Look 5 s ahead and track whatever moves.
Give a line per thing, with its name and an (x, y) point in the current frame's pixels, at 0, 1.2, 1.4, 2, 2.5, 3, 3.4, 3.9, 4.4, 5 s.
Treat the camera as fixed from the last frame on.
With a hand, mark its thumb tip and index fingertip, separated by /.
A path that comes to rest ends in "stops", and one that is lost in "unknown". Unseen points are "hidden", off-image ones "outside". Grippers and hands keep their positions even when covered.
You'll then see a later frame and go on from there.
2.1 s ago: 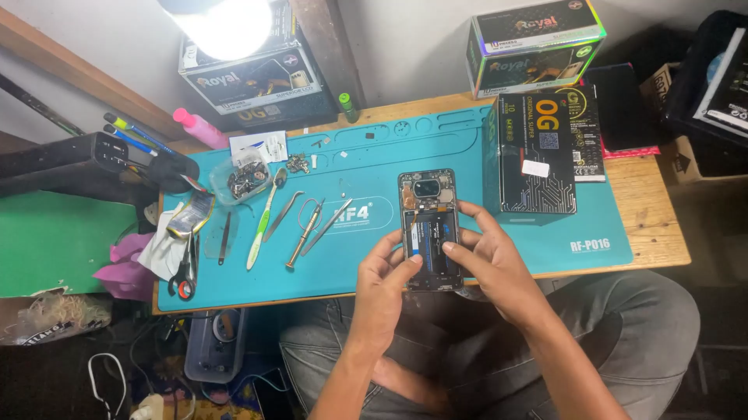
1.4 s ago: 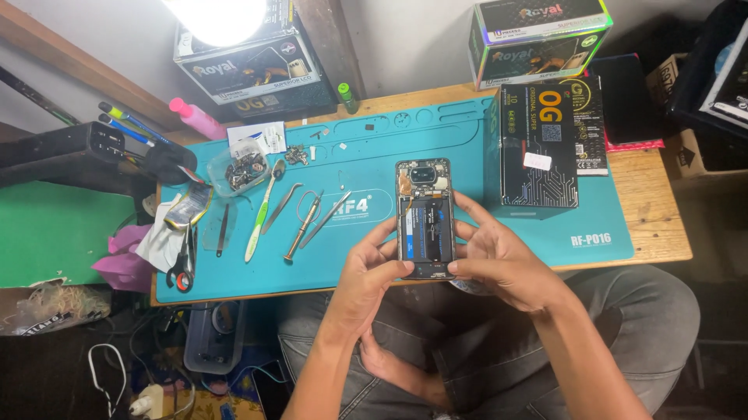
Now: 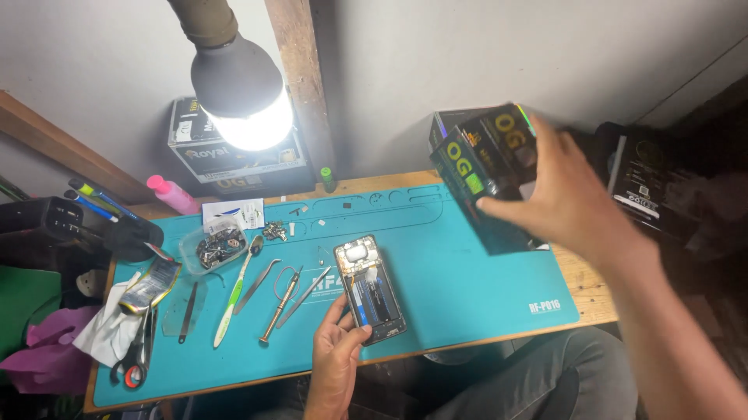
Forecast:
stack of black OG boxes: (497, 173) (500, 116) stops
flat black sleeve with round gold logo: hidden (516, 203) (488, 234) (435, 259) (492, 279) (558, 279) (579, 276) (550, 272) (515, 281) (500, 270)
left hand: (369, 324)/(351, 290) (366, 323)/(345, 292) (366, 325)/(346, 291) (359, 328)/(336, 294) (360, 333)/(352, 290) (400, 308)/(360, 276) (387, 303)/(350, 271) (389, 301)/(353, 270) (474, 278)/(478, 275) (460, 254)/(463, 257)
right hand: (483, 208)/(520, 110) (501, 206)/(523, 174) (465, 265)/(480, 231) (415, 266)/(446, 214) (467, 299)/(503, 250) (528, 303)/(594, 250) (551, 300)/(615, 240) (542, 307)/(553, 228) (511, 309)/(482, 251) (491, 312)/(481, 235)

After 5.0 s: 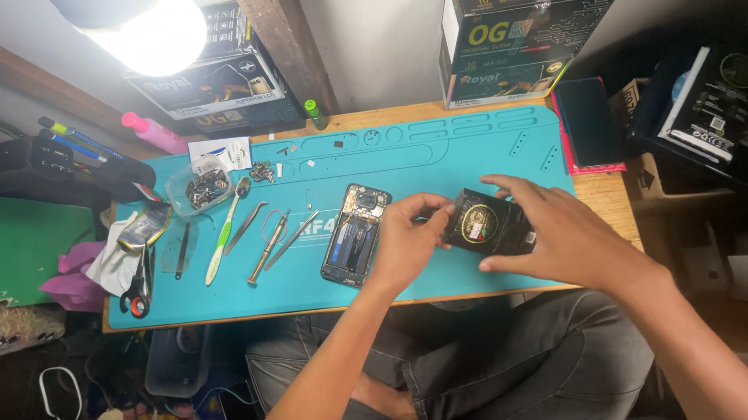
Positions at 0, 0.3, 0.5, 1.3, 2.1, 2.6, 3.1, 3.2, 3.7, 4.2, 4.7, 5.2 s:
opened smartphone with exposed battery: (356, 234) (356, 234) (356, 234) (356, 234) (356, 234) (356, 234) (356, 234) (356, 234) (360, 235) (357, 238) (367, 245) (366, 249)
flat black sleeve with round gold logo: (500, 226) (497, 231) (511, 227) (562, 218) (508, 199) (530, 211) (528, 224) (524, 212) (520, 198) (514, 203) stops
dark phone back cover: hidden (451, 226) (458, 220) (467, 220) (453, 224) stops
left hand: (452, 206)/(457, 210) (455, 220)/(459, 227) (445, 214)/(446, 226) (429, 179)/(428, 201) (436, 221)/(440, 189) (434, 242)/(421, 200) (482, 258)/(455, 200) (478, 259)/(455, 204) (371, 264)/(331, 225) (372, 272)/(314, 235) (313, 256)/(353, 231) (324, 260)/(369, 241)
right hand: (482, 272)/(483, 184) (489, 258)/(475, 199) (504, 255)/(491, 196) (556, 252)/(529, 191) (495, 231)/(472, 198) (483, 218)/(510, 188) (487, 214)/(497, 232) (491, 211)/(504, 209) (479, 218)/(523, 156) (362, 242)/(376, 218) (372, 248)/(379, 221) (360, 262)/(395, 200)

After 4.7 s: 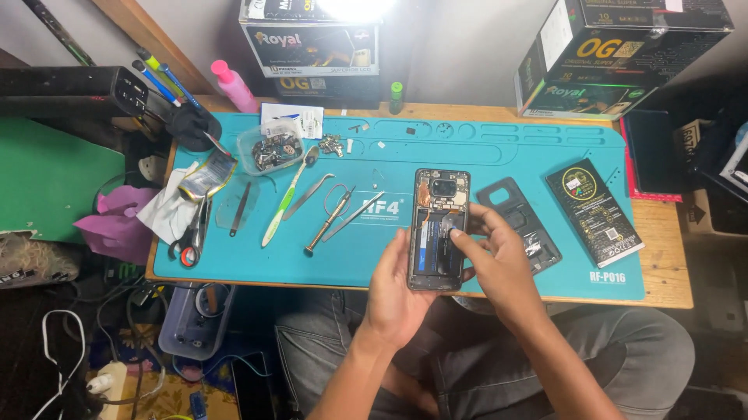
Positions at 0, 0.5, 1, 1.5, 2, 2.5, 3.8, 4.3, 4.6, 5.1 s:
opened smartphone with exposed battery: (438, 230) (443, 233) (449, 229) (452, 229) (458, 226) (460, 225) (461, 226) (455, 229) (462, 227) (476, 223)
left hand: (399, 230)/(436, 213) (414, 235)/(457, 224) (451, 243)/(444, 207) (477, 256)/(444, 203) (481, 255)/(440, 199) (484, 250)/(440, 196) (462, 236)/(437, 198) (446, 229)/(431, 202) (443, 234)/(433, 202) (493, 276)/(459, 218)
right hand: (456, 231)/(460, 208) (464, 240)/(503, 186) (465, 242)/(461, 205) (476, 239)/(477, 213) (485, 234)/(486, 216) (489, 235)/(488, 217) (493, 228)/(490, 208) (485, 232)/(481, 212) (497, 228)/(492, 209) (506, 226)/(504, 203)

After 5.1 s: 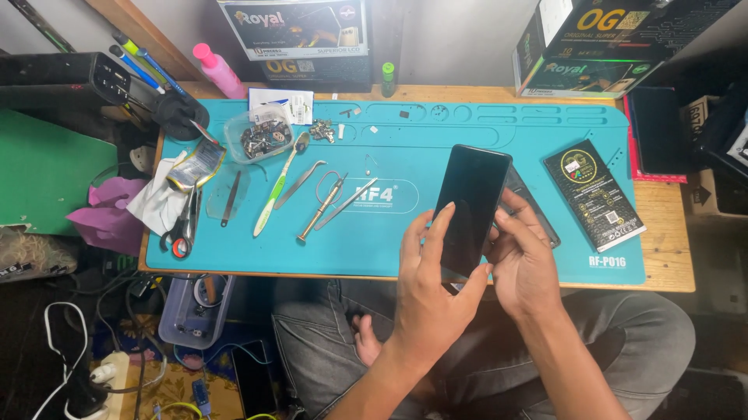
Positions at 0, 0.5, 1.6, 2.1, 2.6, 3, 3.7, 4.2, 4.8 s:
opened smartphone with exposed battery: (470, 211) (451, 213) (626, 226) (596, 240) (508, 238) (497, 237) (498, 234) (494, 237) (490, 237)
dark phone back cover: (526, 207) (526, 207) (526, 207) (516, 212) (450, 207) (439, 198) stops
black motherboard cover with camera cutout: (520, 206) (520, 206) (520, 206) (499, 207) (432, 212) (426, 212) (425, 201) (448, 204) (487, 215)
left hand: (486, 266)/(450, 207) (424, 242)/(443, 210) (591, 273)/(553, 188) (515, 262)/(507, 173) (440, 251)/(428, 186) (421, 228)/(415, 201) (415, 202)/(407, 178) (434, 205)/(429, 190) (471, 213)/(465, 202)
right hand: (501, 214)/(499, 190) (484, 212)/(479, 193) (657, 224)/(654, 204) (622, 239)/(622, 218) (527, 230)/(526, 212) (515, 229)/(516, 212) (515, 217)/(520, 195) (522, 214)/(521, 200) (515, 216)/(507, 205)

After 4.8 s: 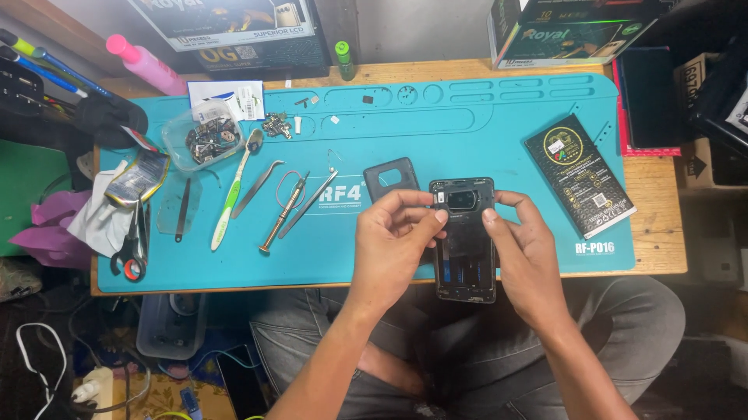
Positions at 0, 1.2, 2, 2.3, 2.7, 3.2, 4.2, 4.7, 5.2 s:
opened smartphone with exposed battery: (465, 240) (463, 248) (477, 232) (474, 237) (467, 248) (465, 249) (464, 259) stops
black motherboard cover with camera cutout: (463, 212) (457, 215) (425, 224) (423, 214) (461, 218) (459, 217) (455, 228) (445, 231) (448, 234)
left hand: (442, 216)/(436, 202) (440, 225)/(432, 190) (398, 251)/(408, 266) (396, 217)/(389, 198) (438, 216)/(431, 198) (429, 210)/(420, 192) (441, 206)/(449, 200) (451, 209)/(462, 202) (458, 204)/(468, 200)
right hand: (491, 216)/(484, 201) (484, 218)/(475, 197) (542, 193)/(502, 185) (530, 205)/(507, 192) (491, 214)/(477, 197) (481, 219)/(477, 203) (475, 231)/(460, 223) (471, 238)/(456, 232) (474, 239)/(457, 232)

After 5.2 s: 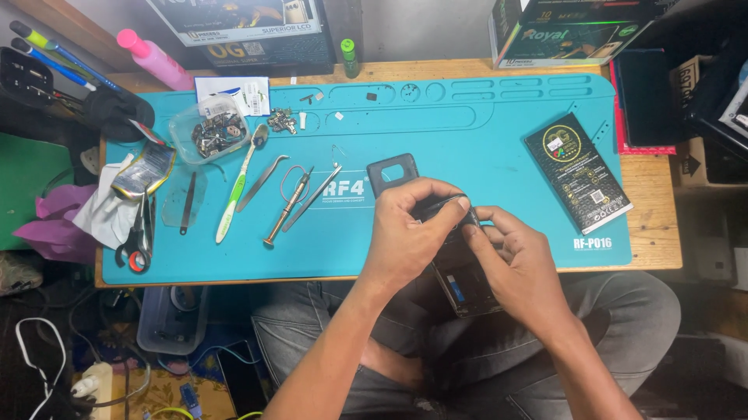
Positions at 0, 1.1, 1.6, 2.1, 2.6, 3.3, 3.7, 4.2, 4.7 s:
opened smartphone with exposed battery: (463, 255) (486, 241) (485, 239) (486, 237) (476, 240) (473, 244) (475, 249) (464, 249) (455, 259)
black motherboard cover with camera cutout: (451, 226) (480, 208) (482, 204) (483, 201) (475, 206) (469, 212) (469, 217) (460, 215) (453, 223)
left hand: (461, 196)/(471, 192) (434, 195)/(452, 183) (446, 207)/(452, 196) (459, 210)/(463, 200) (455, 212)/(456, 207) (449, 196)/(456, 195) (448, 198)/(451, 197) (446, 223)/(444, 219) (433, 262)/(420, 196)
right hand: (476, 231)/(459, 225) (502, 205)/(487, 197) (504, 204)/(489, 196) (505, 199)/(491, 191) (485, 214)/(482, 199) (479, 217)/(475, 204) (477, 219)/(474, 205) (469, 218)/(469, 204) (475, 221)/(465, 209)

